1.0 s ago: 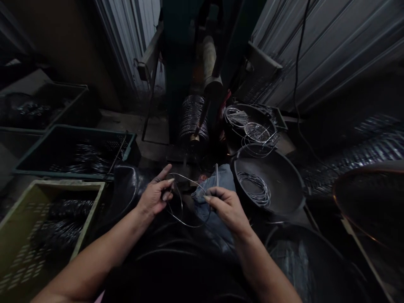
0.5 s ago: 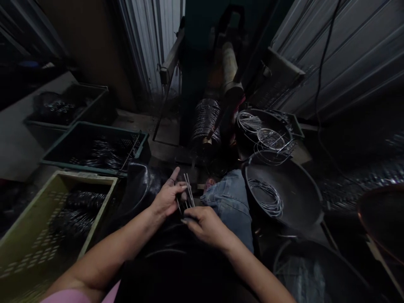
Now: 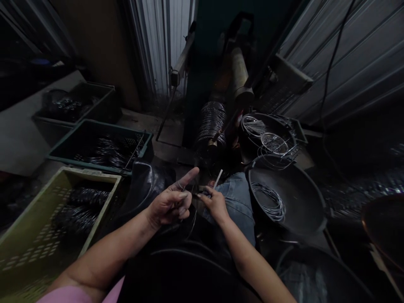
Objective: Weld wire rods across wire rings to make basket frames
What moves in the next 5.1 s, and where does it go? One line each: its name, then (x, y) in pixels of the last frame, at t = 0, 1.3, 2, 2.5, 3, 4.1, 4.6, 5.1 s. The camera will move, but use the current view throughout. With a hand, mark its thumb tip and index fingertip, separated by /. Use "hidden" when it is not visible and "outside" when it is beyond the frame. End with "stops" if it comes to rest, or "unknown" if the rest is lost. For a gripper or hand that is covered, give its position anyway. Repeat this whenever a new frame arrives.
wire ring: (191, 200) (209, 189) (203, 186) (209, 177) (219, 175) (229, 154) (224, 157) (206, 170)
bunch of wire rings: (180, 205) (183, 191) (178, 192) (181, 188) (185, 178) (196, 164) (188, 169) (172, 175)
small bunch of straight wire rods: (216, 183) (259, 193) (242, 200) (208, 179) (200, 169) (208, 152) (224, 153) (211, 164)
left hand: (186, 195)/(195, 172) (195, 198)/(199, 188) (193, 191)/(192, 174) (194, 183)/(195, 167) (201, 179)/(203, 163) (211, 162)/(213, 148) (203, 164)/(207, 152) (184, 173)/(188, 159)
right hand: (199, 194)/(198, 191) (242, 210)/(239, 203) (241, 222)/(235, 213) (210, 205)/(205, 192) (204, 201)/(199, 184) (215, 180)/(209, 168) (218, 192)/(212, 170) (211, 205)/(205, 182)

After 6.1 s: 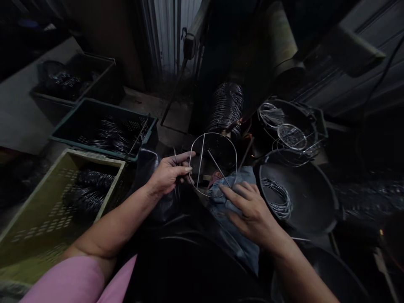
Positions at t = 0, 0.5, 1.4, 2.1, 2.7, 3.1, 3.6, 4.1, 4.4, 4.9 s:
wire ring: (213, 165) (218, 167) (223, 149) (221, 151) (215, 160) (222, 198) (223, 173) (230, 154) (230, 154) (232, 171)
bunch of wire rings: (176, 171) (179, 167) (185, 158) (184, 169) (179, 162) (184, 184) (191, 169) (193, 152) (195, 152) (206, 152)
small bunch of straight wire rods: (219, 169) (213, 168) (220, 152) (220, 158) (220, 154) (222, 159) (248, 152) (242, 139) (243, 138) (252, 157)
left hand: (192, 168)/(195, 153) (197, 169)/(199, 152) (201, 153)/(204, 139) (202, 159)/(206, 150) (198, 166)/(204, 158) (192, 167)/(200, 166) (206, 164)/(207, 157) (213, 143)/(213, 138) (214, 141)/(214, 136) (229, 151)/(226, 145)
right hand: (227, 204)/(219, 188) (228, 195)/(220, 184) (234, 179)/(226, 168) (234, 181)/(227, 174) (231, 189)/(221, 176) (227, 188)/(220, 183) (235, 164)/(236, 170) (240, 140)/(243, 144) (242, 139)/(244, 142) (252, 162)/(249, 164)

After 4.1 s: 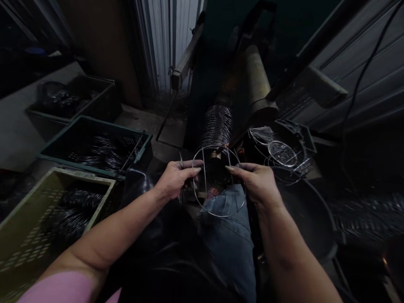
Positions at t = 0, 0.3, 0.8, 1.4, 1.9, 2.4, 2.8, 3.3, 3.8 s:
wire ring: (219, 180) (219, 180) (221, 198) (237, 182) (225, 172) hidden hidden hidden hidden
wire ring: hidden hidden hidden hidden hidden (173, 208) (193, 198) (209, 203) (223, 200)
bunch of wire rings: (181, 178) (183, 178) (195, 177) (210, 163) (180, 190) (160, 218) (161, 212) (178, 219) (182, 219)
small bunch of straight wire rods: (230, 165) (231, 164) (241, 182) (260, 169) (245, 165) (224, 182) (210, 194) (211, 190) (212, 186)
left hand: (201, 170)/(203, 163) (202, 167)/(203, 161) (217, 177)/(215, 170) (234, 161)/(230, 159) (191, 168)/(184, 153) (156, 179)/(176, 171) (176, 200)/(173, 176) (196, 207)/(197, 191) (202, 206)/(205, 189)
right hand: (228, 167)/(231, 169) (229, 166)/(233, 167) (242, 189)/(239, 189) (256, 175)/(256, 176) (243, 166)/(244, 168) (191, 204)/(193, 202) (211, 207)/(210, 204) (228, 245)/(225, 221) (207, 233)/(198, 211)

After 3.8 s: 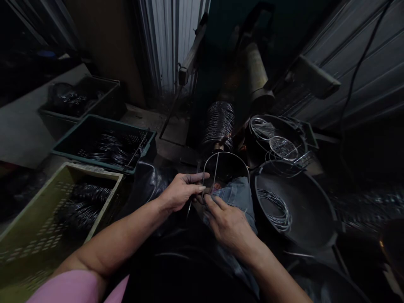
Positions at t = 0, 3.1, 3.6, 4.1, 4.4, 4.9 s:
wire ring: (226, 184) hidden (208, 187) (214, 186) (218, 190) (210, 179)
bunch of straight wire rods: hidden (355, 279) outside outside (330, 260) (282, 204)
right hand: (212, 213)/(204, 195) (330, 269)/(338, 266) unknown

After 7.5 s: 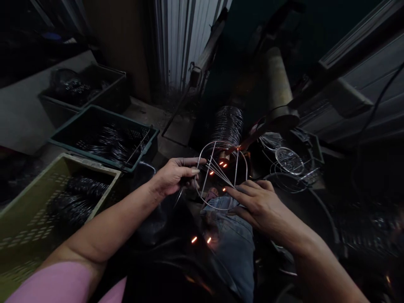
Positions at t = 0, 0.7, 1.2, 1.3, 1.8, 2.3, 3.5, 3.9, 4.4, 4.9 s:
wire ring: (222, 175) (203, 188) (212, 211) (212, 211) (217, 196) (227, 181) (243, 185) (231, 168) hidden hidden
bunch of straight wire rods: (220, 173) (183, 158) (241, 169) (242, 167) (240, 163) (245, 155) (268, 165) (265, 154) (258, 203) (281, 230)
left hand: (199, 171)/(205, 161) (165, 182)/(193, 186) (200, 189)/(204, 182) (203, 185)/(206, 179) (207, 173)/(207, 169) (213, 157)/(215, 155) (243, 164)/(240, 160) (209, 162)/(203, 151) (211, 219)/(216, 211) (202, 242)/(213, 224)
right hand: (234, 208)/(226, 191) (203, 180)/(200, 179) (230, 187)/(232, 187) (229, 185)/(233, 184) (230, 180)/(234, 183) (237, 161)/(242, 162) (266, 175)/(268, 176) (255, 163)/(257, 165) (248, 220)/(245, 212) (267, 245)/(265, 230)

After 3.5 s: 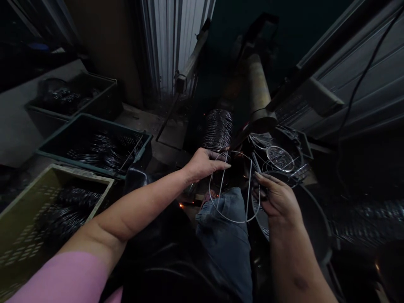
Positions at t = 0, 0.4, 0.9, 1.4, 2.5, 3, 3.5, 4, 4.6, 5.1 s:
wire ring: (234, 186) (222, 169) hidden hidden hidden hidden hidden hidden hidden hidden
wire ring: hidden hidden (216, 245) (219, 249) (217, 199) (230, 195) (237, 183) (236, 185) (205, 195) (207, 185)
bunch of straight wire rods: (256, 165) (252, 154) (250, 203) (274, 228) (199, 187) (206, 184) (212, 172) (213, 176) (202, 189) (205, 182)
left hand: (232, 165)/(230, 162) (199, 165)/(194, 154) (205, 222)/(210, 214) (198, 247)/(208, 227) (198, 206)/(201, 190) (209, 200)/(213, 186) (216, 187)/(219, 174) (214, 187)/(218, 175) (185, 194)/(190, 182) (187, 185)/(191, 174)
right hand: (254, 175)/(257, 175) (244, 163)/(247, 165) (241, 221)/(238, 213) (261, 244)/(259, 229) (199, 230)/(196, 206) (209, 223)/(204, 200) (218, 210)/(211, 190) (217, 217)/(214, 194) (207, 228)/(207, 208) (209, 220)/(209, 200)

